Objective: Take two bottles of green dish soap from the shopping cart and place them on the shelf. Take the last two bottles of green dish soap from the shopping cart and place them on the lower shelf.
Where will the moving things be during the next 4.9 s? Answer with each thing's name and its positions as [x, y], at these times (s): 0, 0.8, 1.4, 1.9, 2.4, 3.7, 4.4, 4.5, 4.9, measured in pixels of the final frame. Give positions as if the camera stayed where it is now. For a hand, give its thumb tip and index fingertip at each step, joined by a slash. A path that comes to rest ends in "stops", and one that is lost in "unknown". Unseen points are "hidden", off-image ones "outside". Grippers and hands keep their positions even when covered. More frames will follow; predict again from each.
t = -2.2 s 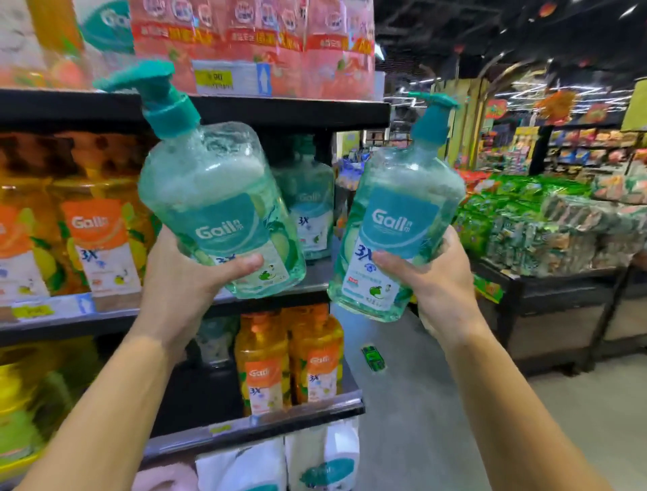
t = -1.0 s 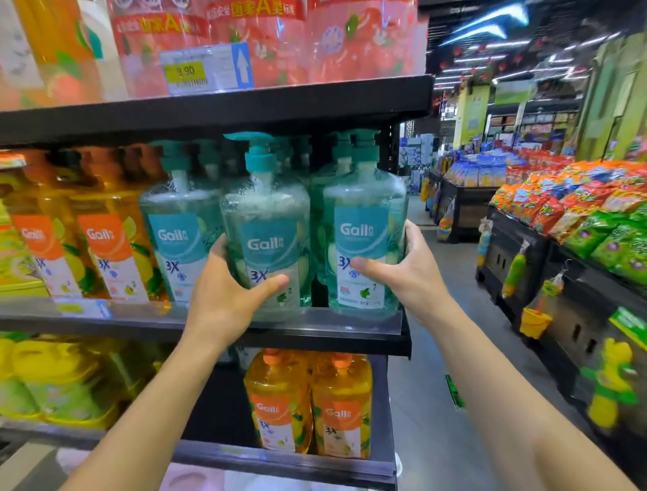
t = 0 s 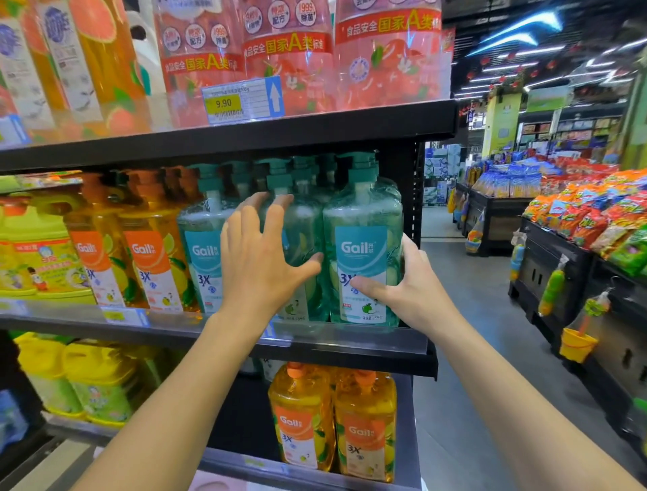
left hand: [320, 254]/[284, 200] [202, 379]/[169, 316] unknown
right hand: [347, 279]/[386, 231] [288, 366]/[339, 302] outside unknown

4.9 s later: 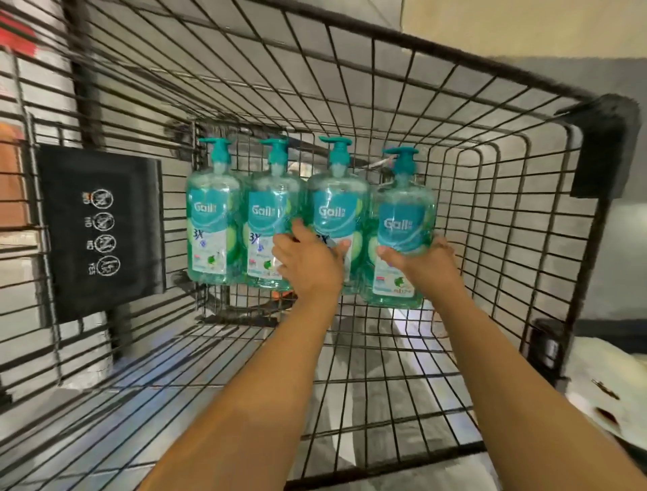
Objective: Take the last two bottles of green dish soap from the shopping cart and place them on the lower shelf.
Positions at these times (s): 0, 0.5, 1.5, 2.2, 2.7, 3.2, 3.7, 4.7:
green dish soap pump bottle: [337, 221] [354, 217] [369, 269] hidden hidden hidden hidden hidden
green dish soap pump bottle: [400, 235] [423, 243] [559, 304] hidden hidden hidden hidden hidden
left hand: [345, 240]/[296, 221] [370, 246]/[318, 226] [405, 355]/[331, 232] unknown
right hand: [372, 245]/[412, 239] [405, 258]/[447, 250] [533, 386]/[594, 317] unknown

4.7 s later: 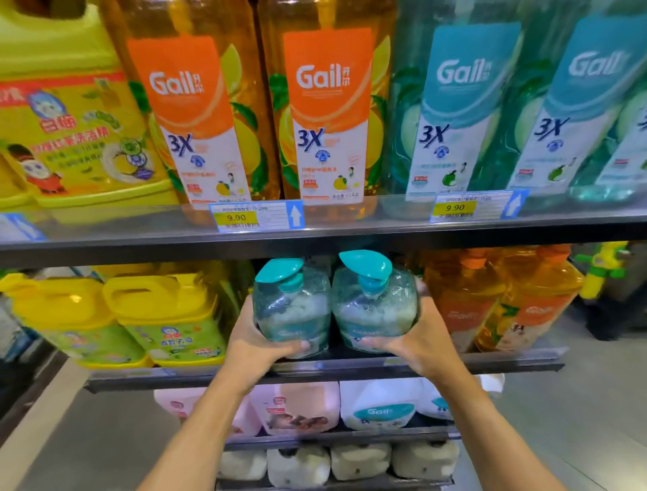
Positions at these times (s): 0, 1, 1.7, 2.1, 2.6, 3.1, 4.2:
green dish soap pump bottle: [292, 309] [294, 310] [305, 289] [304, 288] [303, 285] [303, 285] hidden
green dish soap pump bottle: [373, 304] [366, 306] [363, 287] [362, 286] [362, 283] [362, 283] hidden
left hand: [311, 352]/[277, 301] [306, 327]/[262, 275] [315, 287]/[288, 279] [311, 284]/[286, 285] [288, 339]/[273, 295] [248, 430]/[216, 369] unknown
right hand: [363, 344]/[388, 282] [350, 331]/[390, 304] [359, 288]/[391, 246] [353, 289]/[392, 243] [333, 359]/[360, 328] [296, 432]/[326, 362] unknown

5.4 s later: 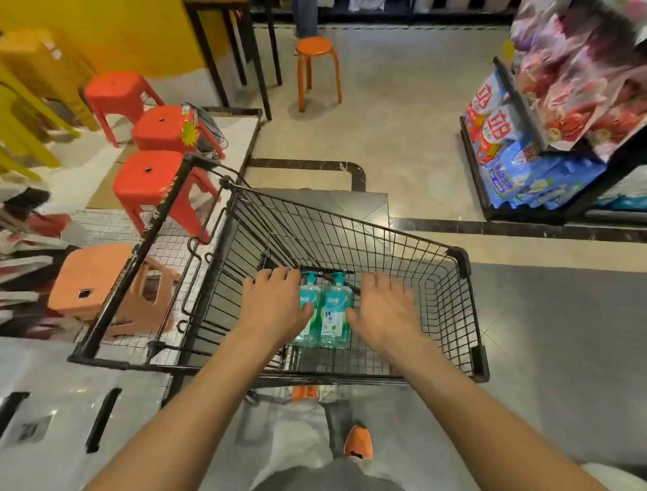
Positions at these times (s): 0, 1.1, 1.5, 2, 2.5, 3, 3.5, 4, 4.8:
green dish soap pump bottle: [306, 312] [306, 312] [306, 312] [303, 312] [308, 314] [316, 326] [323, 321] [347, 275] outside
green dish soap pump bottle: [337, 314] [337, 314] [337, 314] [337, 311] [346, 314] [361, 323] [380, 318] [423, 297] outside
left hand: [314, 298]/[299, 273] [314, 301]/[303, 299] [311, 311]/[294, 308] [314, 312]/[283, 311] [321, 313]/[295, 317] [334, 313]/[306, 331] [337, 321]/[324, 321] [361, 283]/[342, 270] outside
right hand: [347, 307]/[366, 275] [325, 308]/[340, 298] [329, 310]/[353, 304] [325, 312]/[351, 310] [331, 316]/[356, 310] [348, 325]/[371, 321] [367, 319]/[386, 316] [402, 298]/[435, 296] outside

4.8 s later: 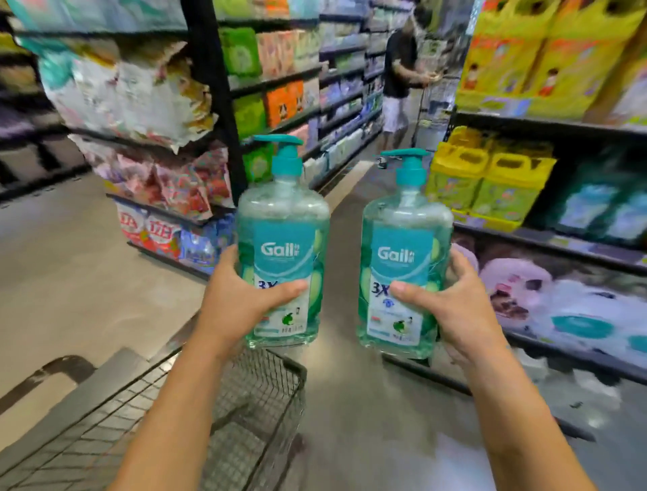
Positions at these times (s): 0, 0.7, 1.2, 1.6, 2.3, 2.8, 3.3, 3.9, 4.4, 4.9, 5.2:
green dish soap pump bottle: [282, 258] [562, 221] [606, 189] [603, 188] [585, 199] [575, 210] [576, 212] [591, 207] [594, 207] [587, 204] [587, 204]
green dish soap pump bottle: [403, 269] outside outside outside outside outside [646, 221] outside outside outside outside
left hand: [306, 290]/[268, 250] [620, 242]/[542, 211] [637, 205]/[595, 179] [620, 205]/[597, 168] [630, 212]/[578, 196] [608, 227]/[570, 201] [595, 225]/[582, 198] [630, 195]/[594, 178] [633, 195]/[605, 179] outside outside
right hand: [383, 301]/[414, 253] outside outside outside outside [646, 234]/outside [645, 230]/[644, 232] [646, 198]/outside outside outside outside

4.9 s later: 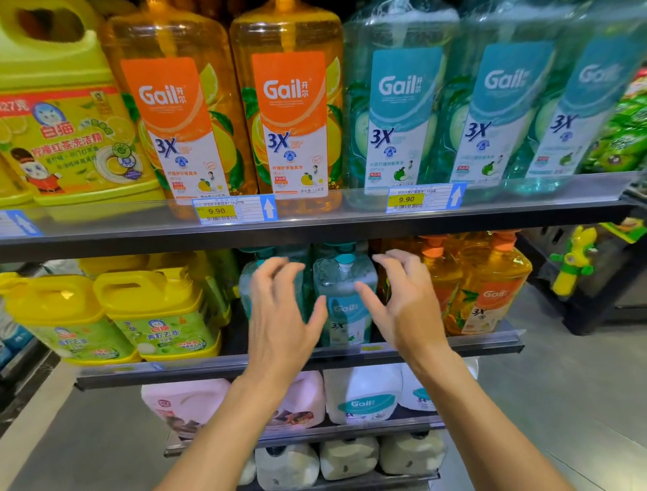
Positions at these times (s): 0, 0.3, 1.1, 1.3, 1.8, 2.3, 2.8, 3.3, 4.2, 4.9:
left hand: [318, 297]/[294, 266] [373, 292]/[358, 249] [358, 304]/[357, 272] [387, 303]/[386, 277] [460, 281]/[446, 244] [459, 281]/[444, 244] [517, 245]/[482, 218] [588, 47]/outside [588, 13]/outside [482, 25]/outside
right hand: [362, 285]/[380, 258] [400, 284]/[421, 258] [417, 288]/[433, 271] [438, 291]/[458, 269] [472, 271]/[483, 247] [472, 275]/[481, 248] [513, 257]/[520, 237] [602, 70]/[643, 17] [591, 39]/outside [504, 59]/outside

